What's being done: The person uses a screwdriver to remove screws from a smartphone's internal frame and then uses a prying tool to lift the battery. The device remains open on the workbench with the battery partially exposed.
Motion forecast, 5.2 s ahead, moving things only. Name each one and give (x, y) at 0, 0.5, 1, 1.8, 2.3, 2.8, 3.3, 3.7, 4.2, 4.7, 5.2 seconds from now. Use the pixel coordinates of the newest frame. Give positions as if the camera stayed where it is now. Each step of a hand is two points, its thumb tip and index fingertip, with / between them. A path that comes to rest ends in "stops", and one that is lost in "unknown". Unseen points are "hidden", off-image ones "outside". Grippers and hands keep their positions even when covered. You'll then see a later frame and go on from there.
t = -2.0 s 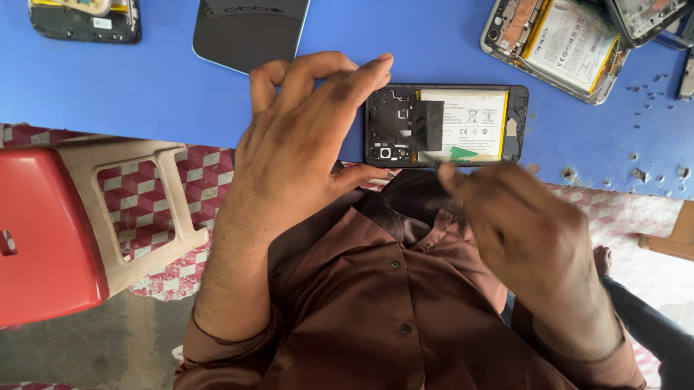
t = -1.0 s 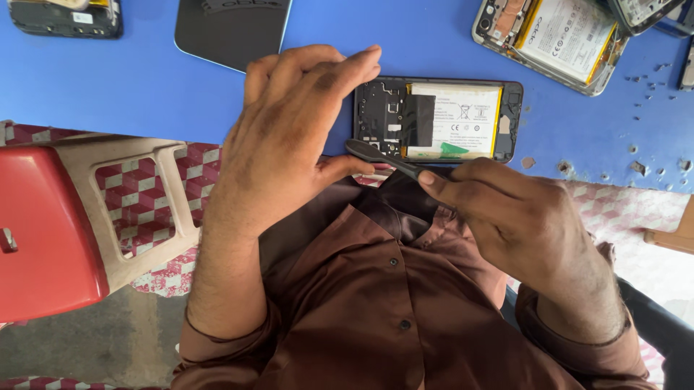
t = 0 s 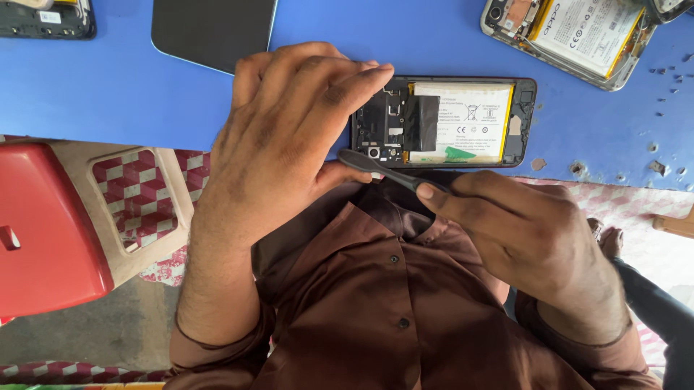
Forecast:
black toothbrush: (410, 182) (449, 196) (450, 180) (457, 170) (422, 141) (422, 138) (431, 151) (408, 186) (393, 149) (413, 187) (447, 164)
opened black smartphone with white battery: (444, 121) (446, 124) (448, 123) (445, 122) (443, 129) (432, 135) (435, 134) (433, 135) (428, 132) (434, 131) (439, 128)
left hand: (380, 184)/(386, 68) (377, 187)/(385, 70) (376, 185)/(383, 68) (378, 186)/(384, 56) (376, 190)/(376, 51) (366, 197)/(343, 23) (365, 188)/(347, 27) (368, 189)/(346, 28) (368, 187)/(346, 24) (363, 180)/(347, 26) (368, 189)/(353, 26)
right hand: (452, 216)/(434, 194) (474, 222)/(463, 203) (489, 207)/(473, 188) (494, 202)/(481, 180) (460, 196)/(436, 162) (450, 199)/(421, 174) (464, 211)/(434, 183) (453, 231)/(423, 197) (440, 216)/(406, 176) (454, 231)/(421, 190) (488, 213)/(468, 205)

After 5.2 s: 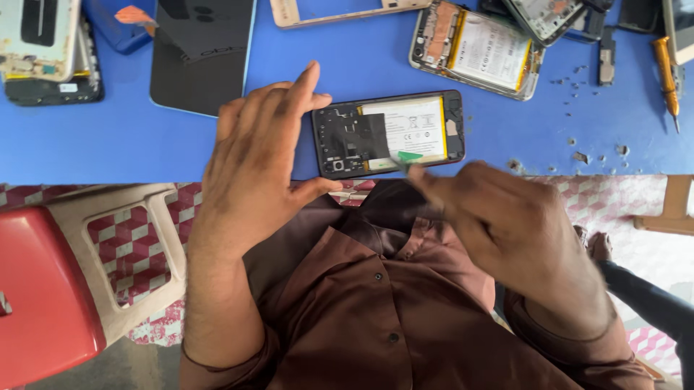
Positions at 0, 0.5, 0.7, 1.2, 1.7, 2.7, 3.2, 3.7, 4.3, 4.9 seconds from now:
black toothbrush: (399, 161) (466, 144) (434, 177) (423, 170) (407, 164) (407, 166) (383, 148) (428, 136) (435, 177) (477, 174)
left hand: (342, 194)/(308, 66) (340, 185)/(333, 75) (344, 182)/(350, 105) (348, 183)/(360, 127) (348, 188)/(346, 130) (348, 187)/(342, 110) (351, 186)/(327, 76) (345, 186)/(339, 89) (343, 181)/(341, 93) (338, 184)/(342, 96)
right hand: (439, 198)/(420, 192) (485, 190)/(473, 170) (471, 202)/(464, 198) (458, 198)/(447, 175) (433, 197)/(421, 169) (438, 193)/(428, 176) (426, 193)/(404, 165) (461, 177)/(449, 154) (466, 207)/(458, 191) (491, 206)/(490, 201)

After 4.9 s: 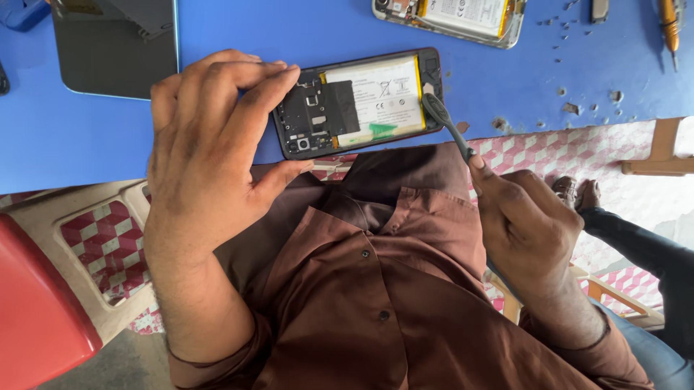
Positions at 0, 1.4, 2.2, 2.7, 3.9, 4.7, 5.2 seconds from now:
black toothbrush: (464, 147) (479, 172) (466, 132) (408, 150) (452, 110) (399, 151) (420, 139)
left hand: (308, 171)/(295, 70) (301, 173)/(302, 76) (306, 173)/(312, 77) (305, 175)/(304, 74) (300, 178)/(299, 79) (300, 176)/(307, 92) (307, 179)/(303, 119)
right hand: (480, 182)/(478, 177) (496, 183)/(495, 183) (484, 158)/(487, 158) (445, 168)/(451, 168) (466, 145)/(464, 131) (429, 168)/(424, 154) (434, 167)/(442, 174)

